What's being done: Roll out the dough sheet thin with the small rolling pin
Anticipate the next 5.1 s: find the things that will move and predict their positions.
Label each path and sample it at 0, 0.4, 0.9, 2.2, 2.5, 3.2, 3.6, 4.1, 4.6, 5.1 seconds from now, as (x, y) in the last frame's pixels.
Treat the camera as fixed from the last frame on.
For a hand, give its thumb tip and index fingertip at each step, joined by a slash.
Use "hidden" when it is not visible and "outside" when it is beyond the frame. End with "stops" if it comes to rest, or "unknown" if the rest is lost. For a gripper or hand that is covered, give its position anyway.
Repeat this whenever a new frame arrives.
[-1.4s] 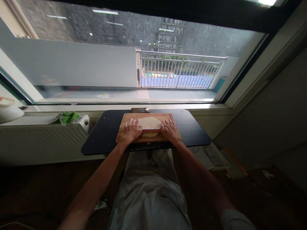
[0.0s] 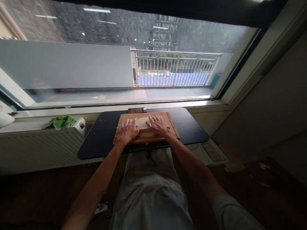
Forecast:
small wooden rolling pin: (145, 130) (146, 130) (145, 131) (145, 130) (146, 130) (146, 130) (145, 130) (145, 130) (146, 126) (144, 121)
left hand: (136, 125)/(135, 119) (137, 125)/(137, 119) (138, 125)/(137, 120) (134, 125)/(132, 119) (134, 125)/(133, 119) (134, 125)/(134, 121) (134, 125)/(134, 121) (135, 126)/(135, 121) (134, 117)/(133, 116) (136, 115)/(133, 111)
right hand: (147, 124)/(147, 117) (148, 125)/(148, 118) (148, 128)/(147, 121) (151, 118)/(149, 117) (153, 121)/(152, 120) (150, 136)/(151, 118) (150, 136)/(151, 117) (150, 133)/(151, 119) (153, 116)/(155, 114) (144, 111)/(143, 108)

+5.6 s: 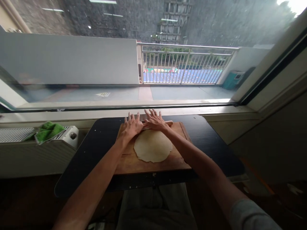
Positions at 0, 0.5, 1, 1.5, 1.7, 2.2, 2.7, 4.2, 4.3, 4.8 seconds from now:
small wooden rolling pin: (149, 125) (151, 128) (150, 126) (151, 134) (151, 140) (150, 129) (149, 125) (151, 137) (151, 134) (150, 133)
left hand: (141, 121)/(137, 112) (141, 126)/(140, 118) (142, 122)/(139, 114) (142, 137)/(142, 130) (144, 146)/(143, 134) (145, 131)/(141, 120) (146, 126)/(144, 119) (146, 138)/(144, 131) (146, 136)/(144, 130) (144, 135)/(142, 129)
right hand: (143, 119)/(144, 109) (147, 126)/(146, 116) (146, 123)/(145, 115) (148, 140)/(147, 130) (150, 148)/(149, 136) (150, 131)/(148, 120) (152, 126)/(148, 121) (156, 137)/(157, 130) stops

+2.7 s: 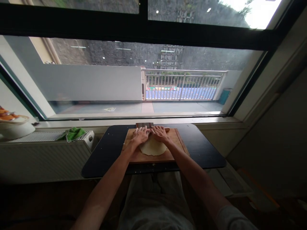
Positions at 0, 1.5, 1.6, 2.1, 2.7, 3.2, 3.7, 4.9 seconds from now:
small wooden rolling pin: (151, 131) (152, 140) (152, 138) (151, 137) (152, 148) (152, 134) (151, 141) (152, 131)
left hand: (148, 131)/(147, 126) (148, 140)/(146, 136) (148, 139)/(146, 135) (147, 137)/(145, 134) (146, 149)/(145, 143) (149, 135)/(146, 131) (147, 141)/(145, 138) (149, 131)/(147, 127)
right hand: (153, 131)/(150, 128) (157, 140)/(157, 135) (156, 138)/(156, 134) (156, 139)/(155, 135) (158, 149)/(158, 141) (156, 135)/(156, 129) unknown

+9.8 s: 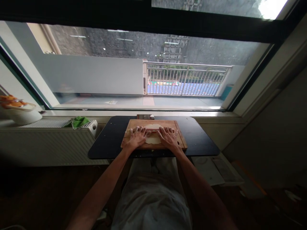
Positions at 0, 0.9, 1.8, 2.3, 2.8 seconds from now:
left hand: (149, 133)/(147, 128) (148, 135)/(147, 131) (151, 126)/(149, 123) (151, 129)/(148, 123) (151, 129)/(148, 123)
right hand: (158, 132)/(158, 128) (160, 133)/(159, 129) (160, 123)/(157, 118) (155, 129)/(157, 122) (156, 128)/(157, 124)

